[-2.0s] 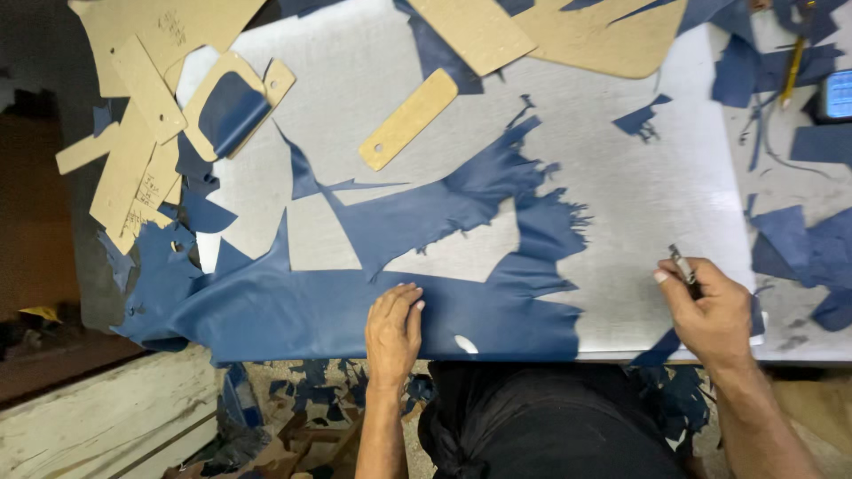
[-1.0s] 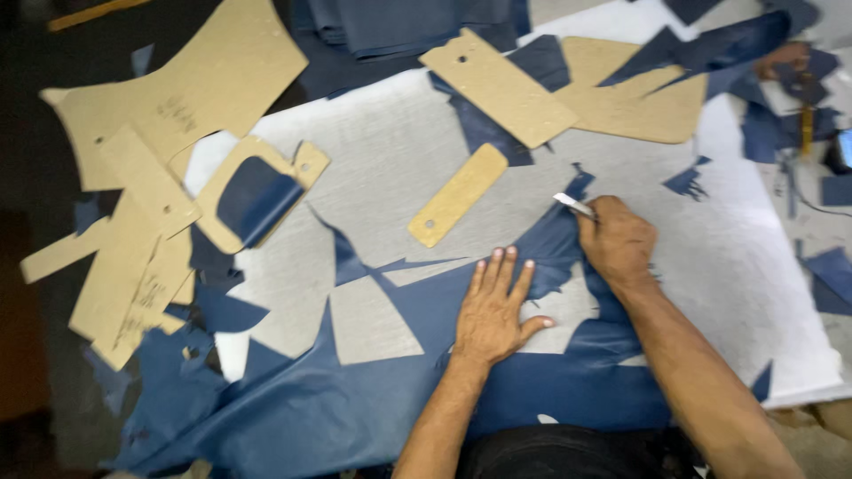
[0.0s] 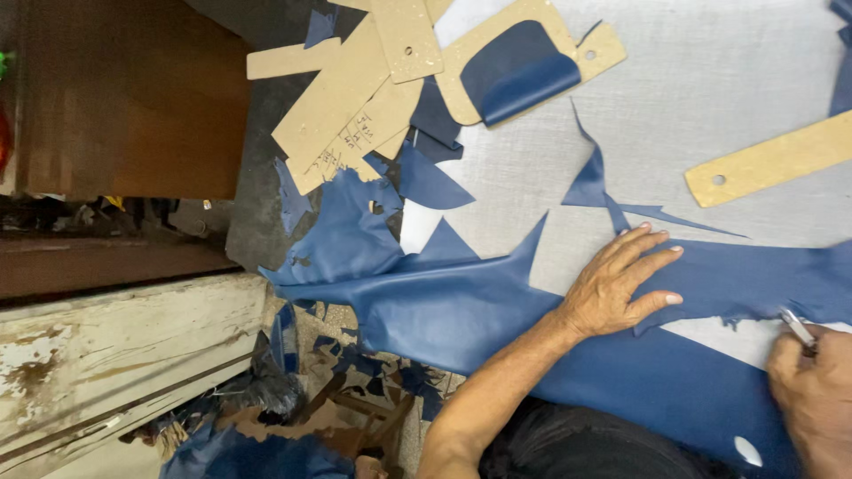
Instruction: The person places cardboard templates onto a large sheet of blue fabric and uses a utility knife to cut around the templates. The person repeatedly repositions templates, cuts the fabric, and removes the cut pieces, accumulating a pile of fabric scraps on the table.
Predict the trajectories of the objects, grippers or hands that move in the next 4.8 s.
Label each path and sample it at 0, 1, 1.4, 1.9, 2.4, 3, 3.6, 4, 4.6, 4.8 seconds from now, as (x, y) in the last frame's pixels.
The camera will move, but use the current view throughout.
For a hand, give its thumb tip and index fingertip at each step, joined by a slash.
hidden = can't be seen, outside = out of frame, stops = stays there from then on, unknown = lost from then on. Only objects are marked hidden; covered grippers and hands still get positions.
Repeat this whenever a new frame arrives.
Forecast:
metal utility knife: (801, 331) (777, 342) (804, 354) (803, 348) (794, 344) (797, 344) (843, 335) (837, 343) outside outside
narrow rounded yellow template: (779, 157) (779, 157) (779, 157) (779, 157) (779, 157) (779, 157) (779, 157) (779, 157) (779, 157) outside
small labelled cardboard template with notched end: (353, 140) (324, 158) (497, 179) (674, 282) (731, 281) (756, 270) (785, 274) (727, 277) (574, 207) (570, 285)
left hand: (682, 302)/(678, 254) (336, 186)/(308, 177) (406, 242)/(409, 228) (572, 309)/(565, 266) (619, 304)/(620, 253) (714, 345)/(709, 283) (736, 324)/(753, 282) (661, 290)/(688, 239) (581, 235)/(573, 196) (543, 289)/(533, 258)
right hand: (785, 348)/(789, 359) (779, 330)/(784, 337) (801, 341)/(805, 343) (794, 334)/(800, 335) (791, 335)/(798, 332) (791, 332)/(800, 332) (833, 337)/(845, 326) (845, 360)/outside outside outside

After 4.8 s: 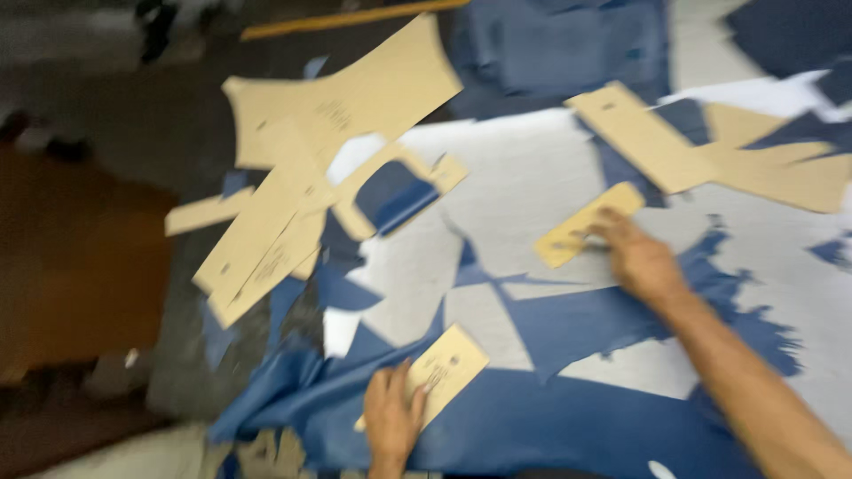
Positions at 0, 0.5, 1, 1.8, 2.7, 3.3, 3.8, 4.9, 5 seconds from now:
metal utility knife: (595, 238) (596, 234) (658, 265) (589, 302) (674, 319) (658, 318) (605, 304) (635, 303) (633, 307)
narrow rounded yellow template: (588, 224) (603, 227) (632, 269) (559, 321) (536, 327) (543, 326) (548, 316) (549, 320) (547, 324)
small labelled cardboard template with notched end: (433, 377) (438, 400) (434, 385) (347, 330) stops
left hand: (423, 388)/(405, 363) (432, 408)/(407, 387) (429, 397)/(406, 374) (469, 362)/(465, 337) (602, 375)/(562, 325) (605, 373)/(568, 325) (608, 372)/(567, 319) (619, 346)/(606, 296) (620, 346)/(611, 296)
right hand: (619, 248)/(593, 227) (609, 231)/(597, 208) (645, 267)/(642, 259) (610, 307)/(593, 285) (683, 327)/(680, 311) (660, 322)/(661, 312) (611, 308)/(608, 297) (641, 315)/(643, 304) (633, 314)/(634, 306)

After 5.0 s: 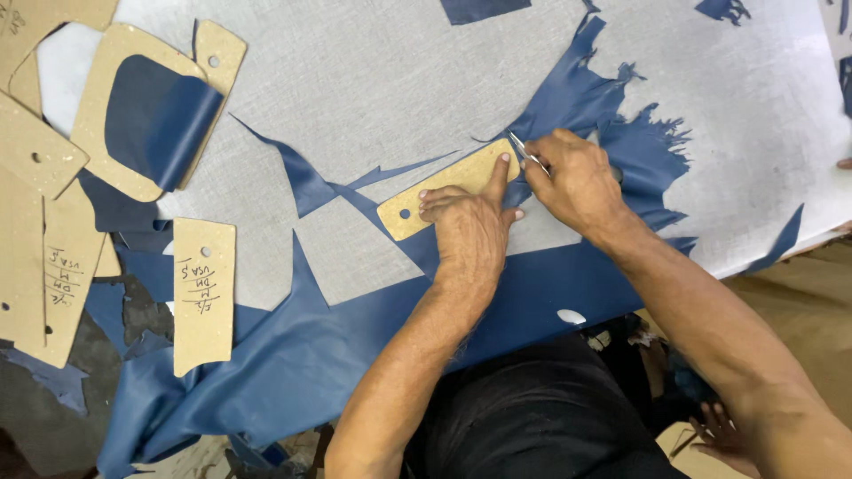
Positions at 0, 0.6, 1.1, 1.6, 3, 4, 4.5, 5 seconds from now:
metal utility knife: (530, 156) (538, 246) (377, 240) (430, 281) (475, 222) (461, 215) (545, 155) (528, 225)
narrow rounded yellow template: (449, 188) (448, 180) (454, 171) (451, 176) (458, 188) (458, 180) (461, 166) (261, 129)
pointed triangular blue fabric scrap: (306, 184) (306, 184) (306, 184) (306, 184) (306, 184) (306, 184) (306, 184) (296, 170)
left hand: (520, 210)/(501, 147) (435, 186)/(456, 167) (419, 167)/(452, 158) (415, 174)/(450, 161) (403, 192)/(459, 168) (407, 200)/(456, 167) (414, 217)/(456, 161) (378, 197)/(369, 188)
right hand: (531, 165)/(532, 153) (533, 260)/(540, 244) (372, 237)/(372, 228) (441, 296)/(435, 280) (484, 227)/(486, 226) (447, 231)/(430, 219) (569, 161)/(555, 150) (520, 221)/(534, 213)

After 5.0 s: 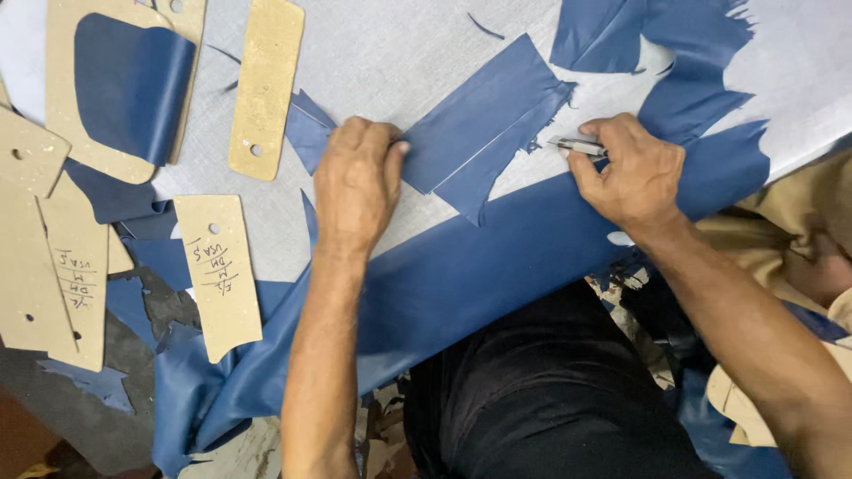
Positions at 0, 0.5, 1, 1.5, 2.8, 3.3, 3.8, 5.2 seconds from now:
metal utility knife: (580, 146) (584, 165) (587, 162) (586, 160) outside stops
large blue fabric sheet: (446, 279) (446, 279) (446, 279) (446, 279) (446, 279) (446, 279) (446, 279) (429, 267)
rectangular blue fabric strip: (477, 113) (469, 106) (426, 136) (420, 140) (367, 59) (364, 52) outside hidden
narrow ragged blue fabric scrap: (495, 162) (495, 162) (495, 162) (495, 162) (495, 162) (495, 162) (495, 162) (661, 309)
left hand: (406, 142)/(395, 132) (418, 137)/(406, 139) (349, 157)/(345, 155) (344, 161)/(333, 158) (309, 97)/(289, 86) (310, 88)/(296, 82) outside (600, 294)/(597, 279)
right hand: (573, 142)/(588, 130) (574, 143)/(585, 147) (578, 138)/(588, 144) (579, 140)/(590, 142) outside outside outside (642, 42)/(649, 13)

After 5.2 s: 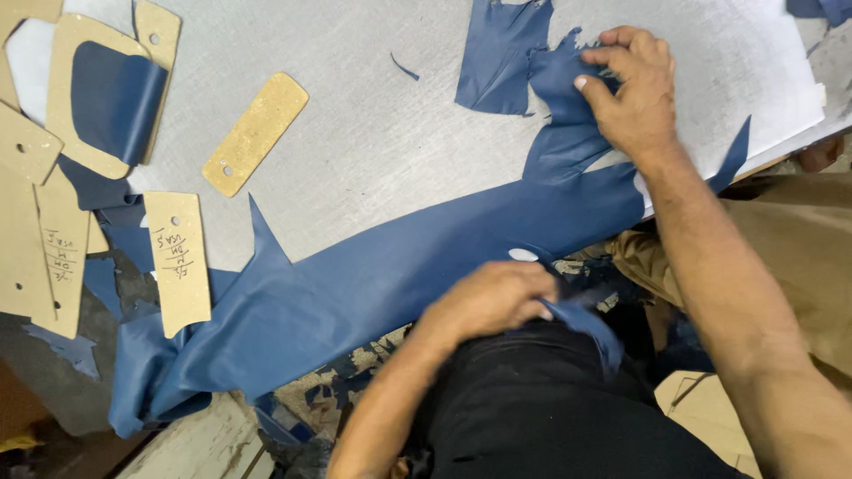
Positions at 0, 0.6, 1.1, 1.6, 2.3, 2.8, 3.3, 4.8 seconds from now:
large blue fabric sheet: (393, 273) (386, 276) (384, 263) (369, 255) (394, 234) (400, 233) (417, 227) (397, 249)
small labelled cardboard template with notched end: (178, 261) (178, 261) (178, 261) (157, 246) (178, 244) (178, 244) (178, 244) (168, 218)
wide wrinkled blue fabric offcut: (501, 59) (490, 67) (431, 38) (355, 1) stops
left hand: (529, 306)/(529, 292) (321, 328)/(319, 316) (262, 269)/(242, 269) (210, 261)/(183, 256) (467, 198)/(411, 152) (601, 194)/(575, 117) (337, 258)/(284, 246) (233, 328)/(191, 304)
right hand: (580, 88)/(584, 64) (515, 86)/(547, 18) outside (527, 10)/outside (569, 62)/(580, 54) (598, 31)/(601, 28) (565, 123)/(570, 106) (498, 183)/(500, 164)

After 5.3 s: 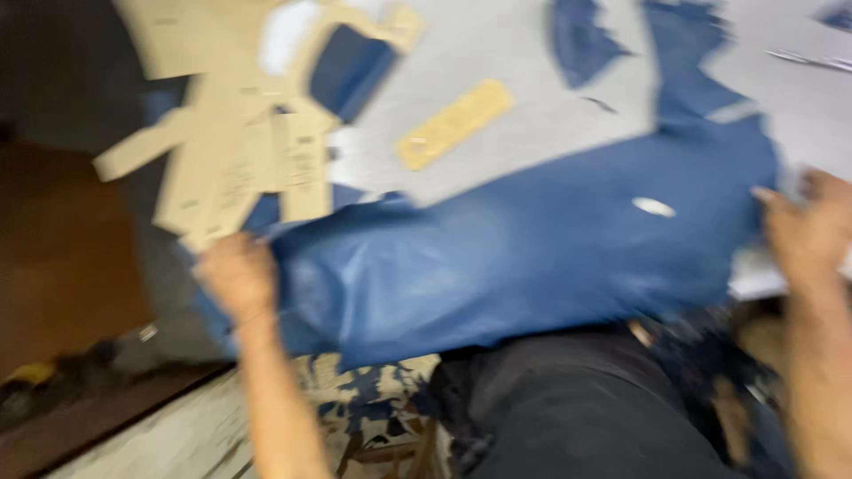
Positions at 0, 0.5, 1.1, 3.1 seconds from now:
large blue fabric sheet: (506, 259) (487, 241) (461, 251) (470, 215)
large curved cardboard template: (186, 29) (186, 29) (186, 29) (194, 247)
left hand: (261, 239)/(246, 237) (325, 297)/(314, 293) (267, 208)/(259, 209) (67, 362)/(42, 323)

